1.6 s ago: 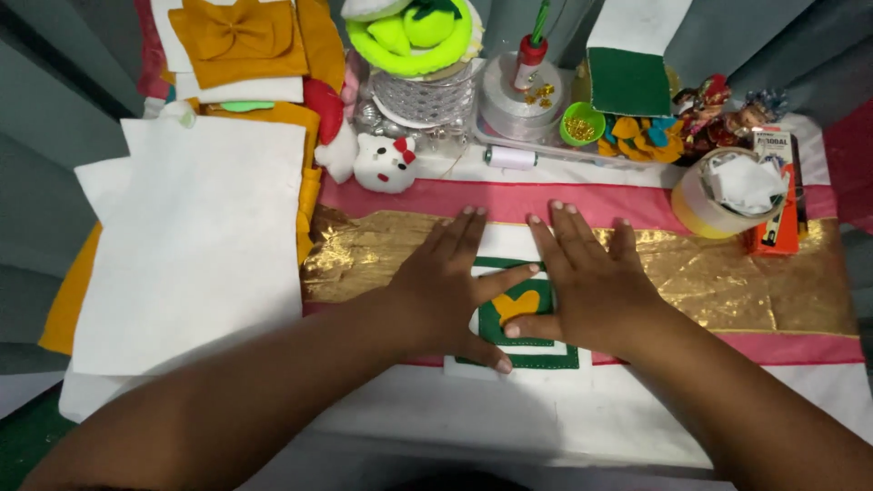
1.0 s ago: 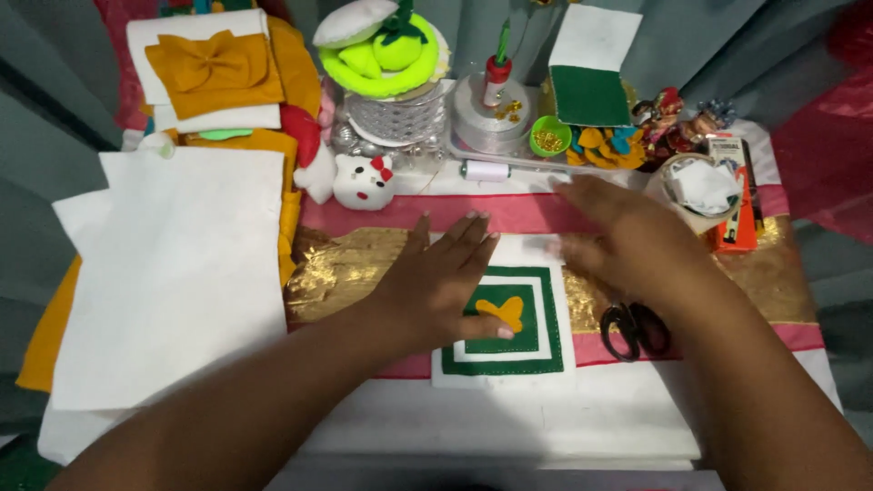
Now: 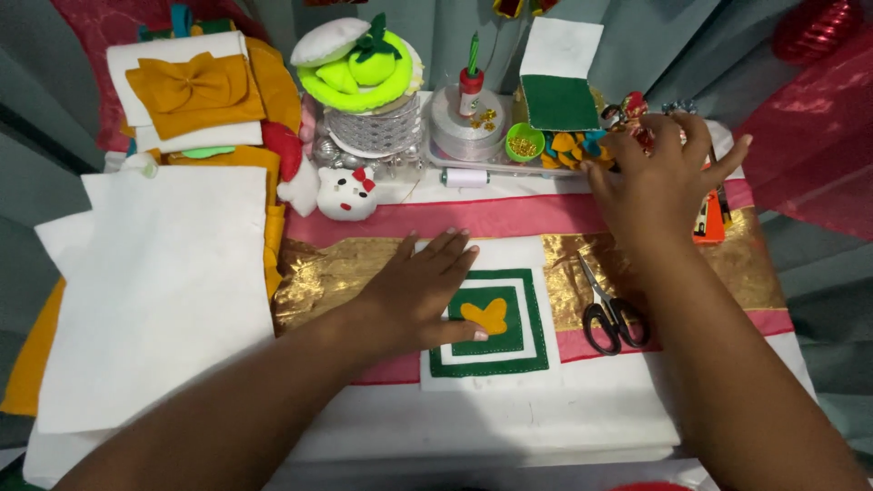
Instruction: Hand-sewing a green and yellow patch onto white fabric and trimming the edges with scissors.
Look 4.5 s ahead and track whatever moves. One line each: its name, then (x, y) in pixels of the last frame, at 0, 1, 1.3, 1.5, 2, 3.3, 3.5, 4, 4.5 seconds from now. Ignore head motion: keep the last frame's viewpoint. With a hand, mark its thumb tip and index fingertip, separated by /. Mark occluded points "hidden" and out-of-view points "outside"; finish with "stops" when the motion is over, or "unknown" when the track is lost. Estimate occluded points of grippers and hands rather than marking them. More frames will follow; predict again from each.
small green felt bow: hidden hidden hidden hidden hidden hidden (524, 225) (482, 259) (477, 259)
left hand: (482, 340)/(474, 250) (483, 338)/(475, 250) (484, 338)/(475, 249) (484, 337)/(476, 250) (487, 334)/(474, 253) (483, 338)/(475, 249) (476, 274)/(473, 211) (463, 272)/(457, 244) (459, 256)/(455, 242)
right hand: (592, 163)/(615, 140) (577, 158)/(587, 148) (572, 159)/(589, 147) (589, 155)/(587, 150) (575, 154)/(583, 141) (633, 152)/(627, 149) (549, 218)/(542, 215) (499, 251)/(498, 249) (498, 256)/(501, 244)

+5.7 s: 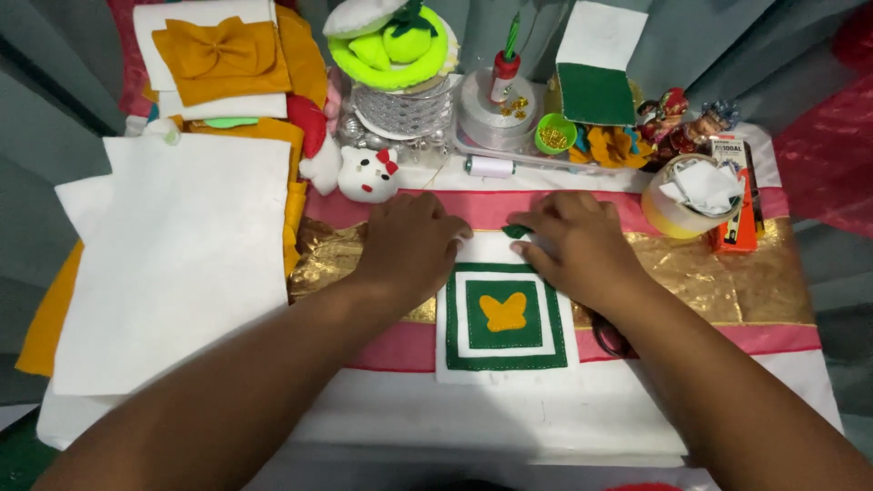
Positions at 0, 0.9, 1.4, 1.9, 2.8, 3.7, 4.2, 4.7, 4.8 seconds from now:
small green felt bow: (517, 232) (610, 146) hidden hidden hidden hidden hidden hidden hidden
stack of white and yellow felt sheets: (177, 259) (177, 259) (177, 259) (177, 259) (127, 243) (82, 255) (163, 267) (174, 271) (167, 273)
left hand: (455, 242)/(453, 239) (456, 241)/(471, 238) (459, 244)/(469, 238) (462, 251)/(469, 236) (130, 267)/(93, 195) (25, 315)/(69, 267) (149, 298)/(175, 304) (225, 307)/(216, 264) (213, 307)/(214, 273)
right hand: (522, 250)/(515, 222) (631, 150)/(625, 138) (619, 157)/(607, 149) (613, 173)/(608, 157) (597, 226)/(581, 221) (564, 248)/(557, 238) (562, 250)/(555, 240) (576, 232)/(575, 209) (560, 227)/(571, 172)

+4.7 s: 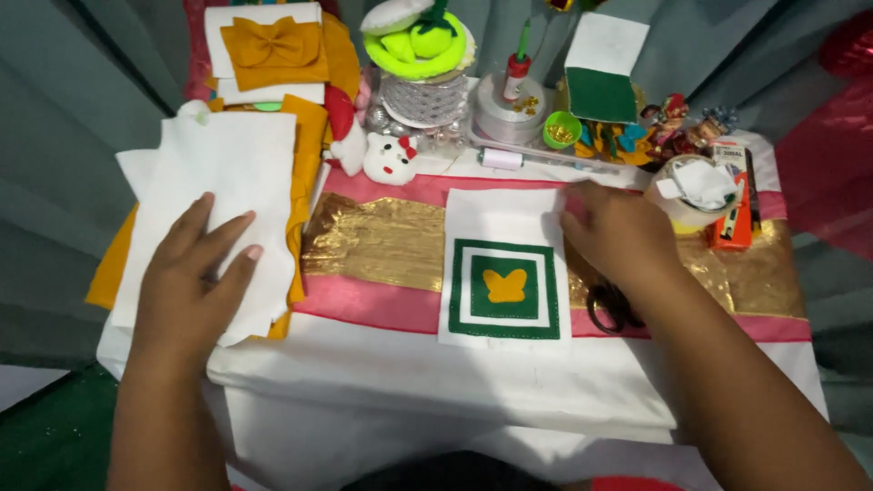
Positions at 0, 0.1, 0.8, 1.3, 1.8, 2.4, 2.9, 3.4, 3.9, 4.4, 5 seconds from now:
white felt with green and yellow butterfly patch: (505, 267) (505, 267) (506, 274) (511, 281) (514, 260) (493, 221) (489, 254) (492, 261) stops
black-handled scissors: (607, 299) (607, 299) (607, 299) (607, 299) (607, 299) (601, 295) (596, 273) (650, 223) (638, 231) stops
left hand: (253, 254)/(248, 217) (243, 251)/(246, 222) (496, 230)/(515, 214) (461, 221)/(494, 184) (493, 192)/(499, 192) (458, 151)/(466, 146) (469, 171)/(485, 176) (475, 182)/(486, 178) (482, 189)/(492, 190) (490, 197)/(491, 192) (491, 198)/(493, 192)
right hand: (568, 215)/(570, 197) (553, 210)/(567, 161) (538, 231)/(537, 218) (560, 237)/(549, 203) (564, 183)/(557, 198) (598, 304)/(588, 244) (615, 286)/(599, 291) (656, 233)/(624, 207) (637, 257)/(615, 210) (642, 249)/(615, 209) (643, 244)/(615, 210)

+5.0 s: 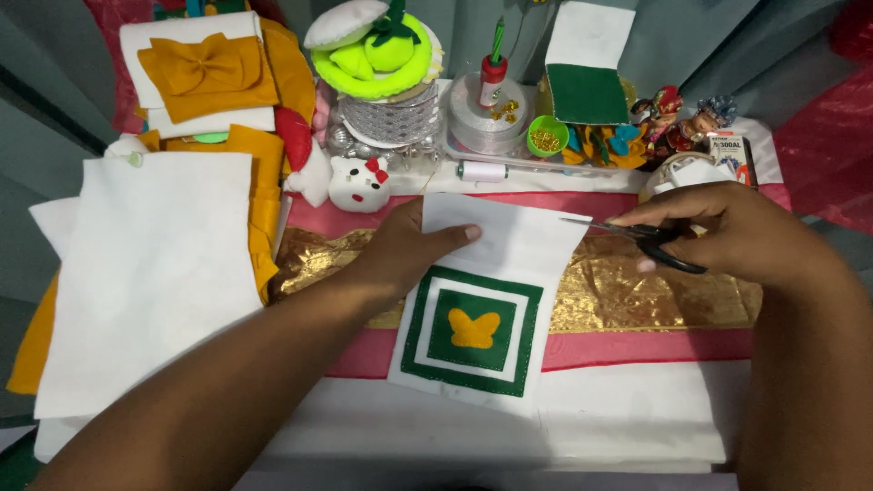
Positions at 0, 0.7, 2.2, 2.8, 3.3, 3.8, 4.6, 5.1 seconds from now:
black-handled scissors: (634, 235) (628, 235) (620, 230) (611, 235) (611, 237) (598, 235) (607, 237) (599, 235)
right hand: (648, 261)/(615, 224) (646, 255)/(608, 222) (635, 252)/(605, 220) (630, 254)/(597, 223) (627, 256)/(595, 224) (618, 254)/(585, 221) (624, 258)/(589, 225) (613, 256)/(582, 225)

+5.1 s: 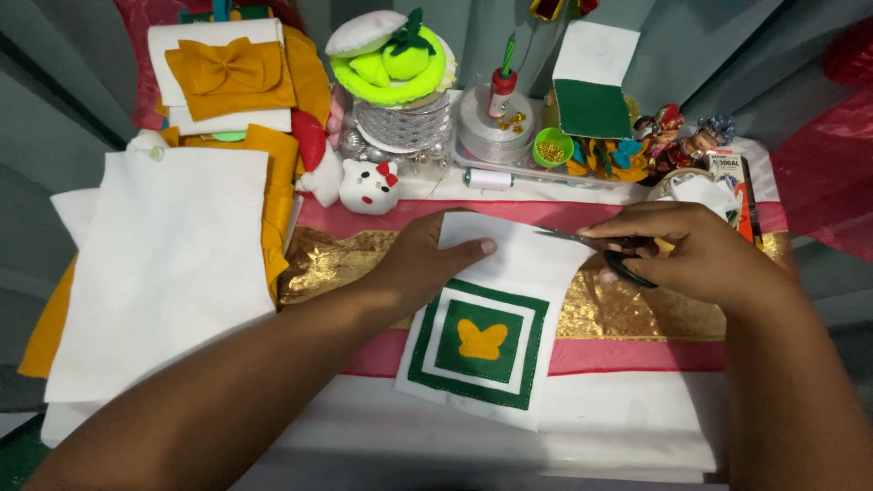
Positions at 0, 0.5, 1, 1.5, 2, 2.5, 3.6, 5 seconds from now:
white felt with green and yellow butterfly patch: (492, 311) (486, 305) (489, 310) (489, 310) (480, 303) (485, 306) (516, 280) (519, 294)
black-handled scissors: (602, 244) (617, 234) (609, 241) (610, 238) (596, 238) (588, 261) (598, 280) (598, 280)
left hand: (492, 243)/(493, 231) (477, 225)/(485, 225) (485, 233)/(491, 233) (485, 235)/(491, 233) (466, 228)/(472, 213) (477, 222)/(481, 218) (485, 241)/(487, 223) (499, 276)/(488, 195)
right hand: (614, 265)/(585, 234) (618, 267)/(597, 222) (621, 259)/(590, 233) (630, 255)/(593, 226) (597, 256)/(586, 233) (591, 256)/(580, 235) (565, 244)/(554, 231) (555, 251)/(551, 207)

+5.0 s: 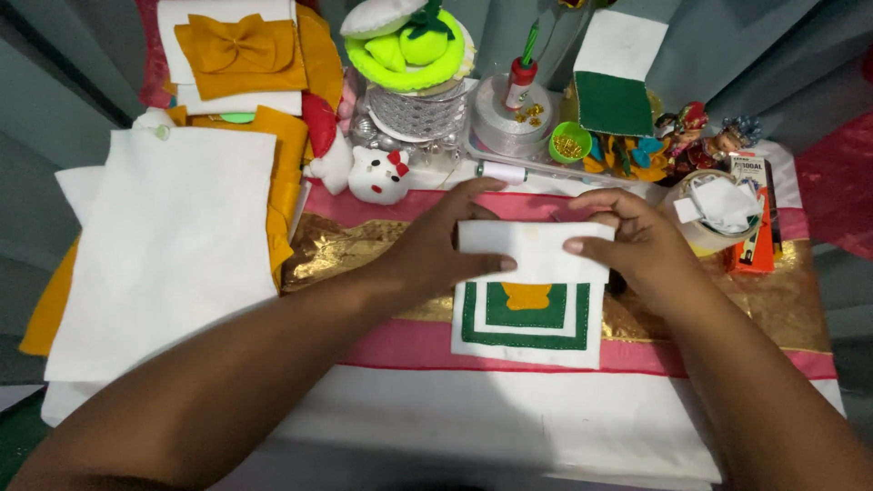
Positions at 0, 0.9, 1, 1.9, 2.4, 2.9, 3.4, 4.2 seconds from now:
white felt with green and yellow butterfly patch: (528, 291) (522, 294) (522, 296) (526, 290) (525, 284) (519, 289) (537, 289) (501, 313)
left hand: (509, 271)/(501, 188) (491, 222)/(482, 238) (490, 226)/(482, 243) (494, 221)/(458, 236) (492, 210)/(478, 223) (486, 220)/(482, 208) (502, 247)/(497, 224) (520, 311)/(527, 248)
right hand: (567, 248)/(565, 202) (570, 262)/(572, 225) (565, 262)/(575, 248) (581, 242)/(591, 241) (590, 210)/(591, 226) (550, 247)/(561, 235) (566, 230)/(559, 236) (551, 281)/(538, 237)

